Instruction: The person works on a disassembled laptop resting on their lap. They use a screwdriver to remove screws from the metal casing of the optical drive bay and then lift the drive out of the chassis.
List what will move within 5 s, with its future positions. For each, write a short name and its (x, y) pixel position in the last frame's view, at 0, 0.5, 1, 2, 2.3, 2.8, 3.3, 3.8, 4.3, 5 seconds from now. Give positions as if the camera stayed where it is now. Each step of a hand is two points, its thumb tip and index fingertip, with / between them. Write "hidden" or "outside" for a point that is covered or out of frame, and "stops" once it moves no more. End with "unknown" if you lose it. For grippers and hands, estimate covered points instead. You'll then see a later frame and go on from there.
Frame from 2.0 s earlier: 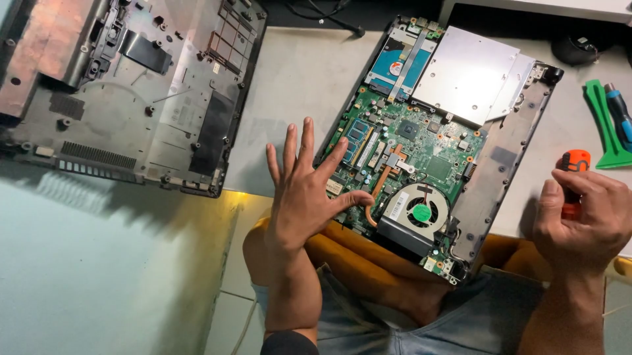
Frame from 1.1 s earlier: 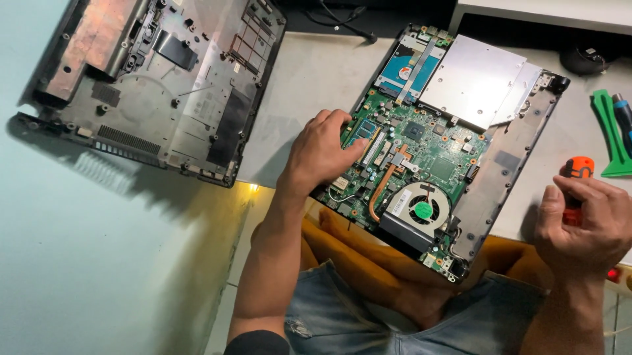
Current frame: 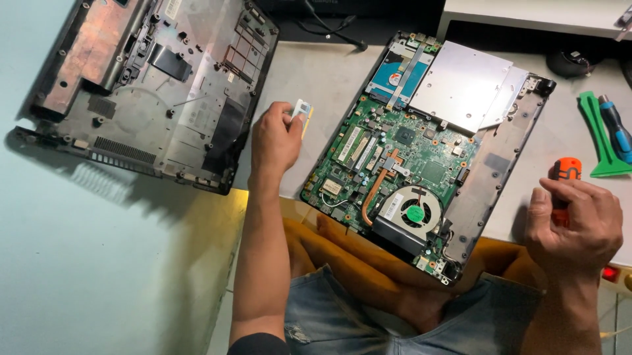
blue RAM module: (301, 116) (294, 110) (303, 78) (303, 78) (303, 78) (305, 76) (324, 106) (301, 76) (312, 88) (312, 88)
left hand: (300, 117)/(292, 112) (297, 123)/(285, 111) (303, 116)/(286, 102) (351, 149)/(343, 121) (355, 137)/(343, 125) (310, 85)/(291, 82) (315, 116)/(312, 121) (300, 88)/(291, 88) (301, 115)/(286, 102) (345, 153)/(336, 136)

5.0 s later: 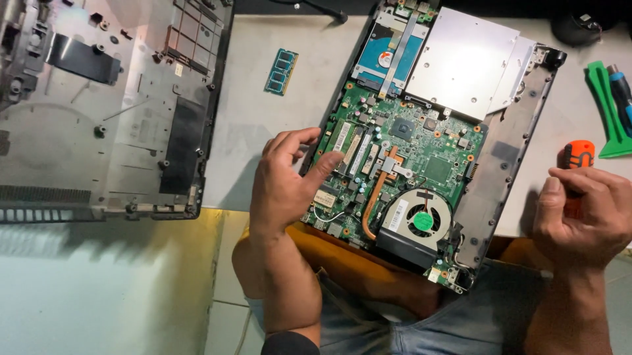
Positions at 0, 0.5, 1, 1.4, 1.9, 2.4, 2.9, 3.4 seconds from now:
left hand: (336, 157)/(318, 132) (339, 183)/(358, 160) (358, 205)/(392, 173) (390, 212)/(390, 167) (406, 202)/(409, 158) (399, 210)/(402, 169) (351, 181)/(325, 141) (323, 170)/(305, 131)

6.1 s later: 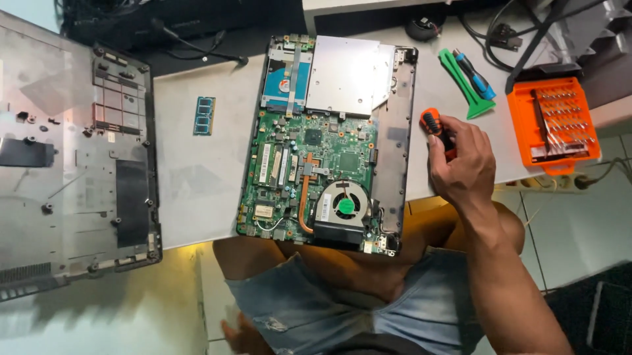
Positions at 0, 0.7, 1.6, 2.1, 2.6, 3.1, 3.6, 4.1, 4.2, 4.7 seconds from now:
orange and black screwdriver: (439, 135) (442, 137) (415, 128) stops
left hand: (243, 322)/(229, 325) (234, 162)/(218, 137) (262, 162)/(252, 122) (279, 180)/(266, 121) (275, 176)/(272, 133) (269, 170)/(271, 137) (291, 225)/(280, 152) (279, 224)/(267, 149) (270, 218)/(259, 150) (258, 234)/(260, 226)
right hand: (435, 141)/(443, 119) (435, 143)/(448, 122) (408, 130)/(422, 113) (407, 131)/(419, 115) (406, 133)/(416, 116) (406, 133)/(417, 118) (408, 134)/(417, 119) (408, 135)/(418, 121) (408, 135)/(418, 121) (412, 132)/(423, 117)

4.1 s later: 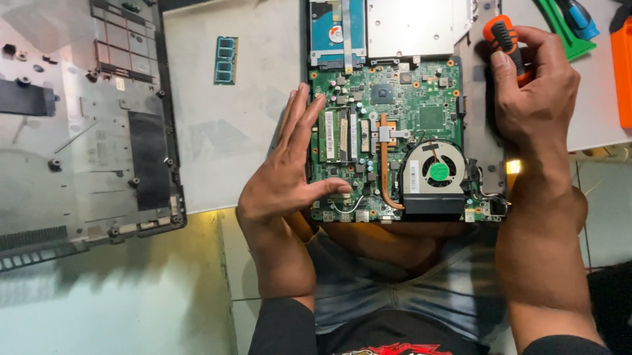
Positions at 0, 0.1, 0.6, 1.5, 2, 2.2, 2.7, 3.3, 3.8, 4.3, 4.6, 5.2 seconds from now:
orange and black screwdriver: (510, 50) (509, 50) (508, 47) (526, 67) stops
black tweezers: outside outside outside outside outside outside (505, 196) (285, 249) (277, 232) (276, 234) (281, 222) (243, 182)
left hand: (353, 190)/(325, 100) (338, 184)/(316, 103) (331, 205)/(333, 196) (329, 210)/(335, 207) (331, 211)/(339, 207) (334, 206)/(339, 202) (319, 169)/(326, 149) (330, 203)/(333, 202) (328, 180)/(326, 153) (328, 181)/(326, 153) (328, 177)/(327, 153) (324, 172)/(327, 152)
right hand: (498, 54)/(511, 32) (498, 54)/(510, 32) (501, 50)/(515, 26) outside outside unknown

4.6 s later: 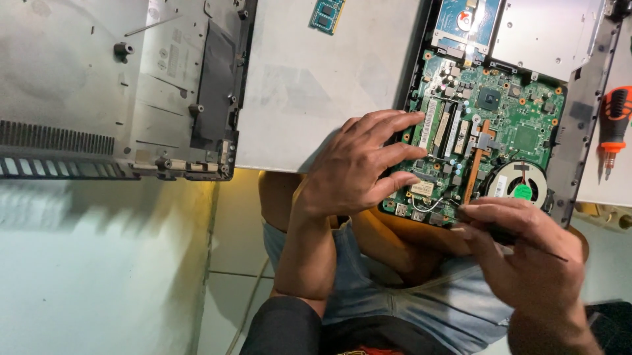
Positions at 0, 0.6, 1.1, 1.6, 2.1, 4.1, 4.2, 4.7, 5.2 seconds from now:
black tweezers: (513, 235) (462, 171) (455, 171) (447, 158) (486, 164) hidden hidden outside outside
left hand: (416, 179)/(423, 153) (410, 172)/(423, 153) (414, 174)/(422, 153) (410, 169)/(413, 155) (411, 177)/(422, 155) (425, 180)/(430, 168) (425, 193)/(430, 175) (421, 233)/(431, 200) (419, 216)/(422, 212)
right hand: (462, 224)/(466, 214) (447, 187)/(430, 181) (447, 177)/(425, 186) (440, 170)/(422, 180) (469, 184)/(446, 177) (629, 216)/outside outside (627, 180)/outside outside

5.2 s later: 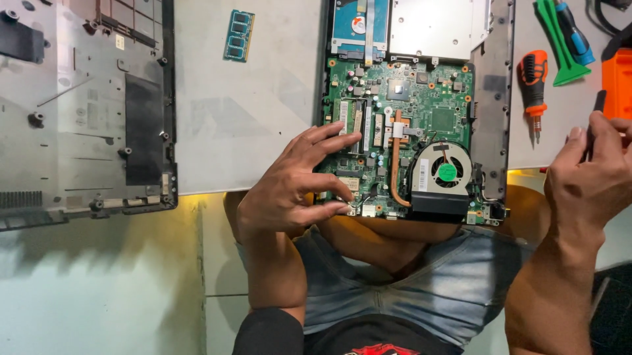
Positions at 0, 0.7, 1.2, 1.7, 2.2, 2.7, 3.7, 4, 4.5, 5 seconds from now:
black tweezers: (595, 123) (604, 98) (604, 98) (604, 98) (604, 98) (604, 98) (604, 98) (604, 98) (604, 98) hidden
left hand: (348, 208)/(350, 203) (359, 214)/(367, 187) (410, 147)/(371, 24) (413, 133)/(371, 16) (409, 117)/outside (401, 137)/(370, 4) (459, 26)/outside (444, 3)/outside outside (365, 38)/outside
right hand: (580, 131)/(595, 114) (531, 102)/(543, 91) (525, 100)/(541, 92) (528, 98)/(542, 91) (530, 97)/(541, 92) (530, 97)/(541, 93) (535, 98)/(543, 94) (535, 99)/(542, 94) (530, 100)/(540, 96) (529, 101)/(538, 92)

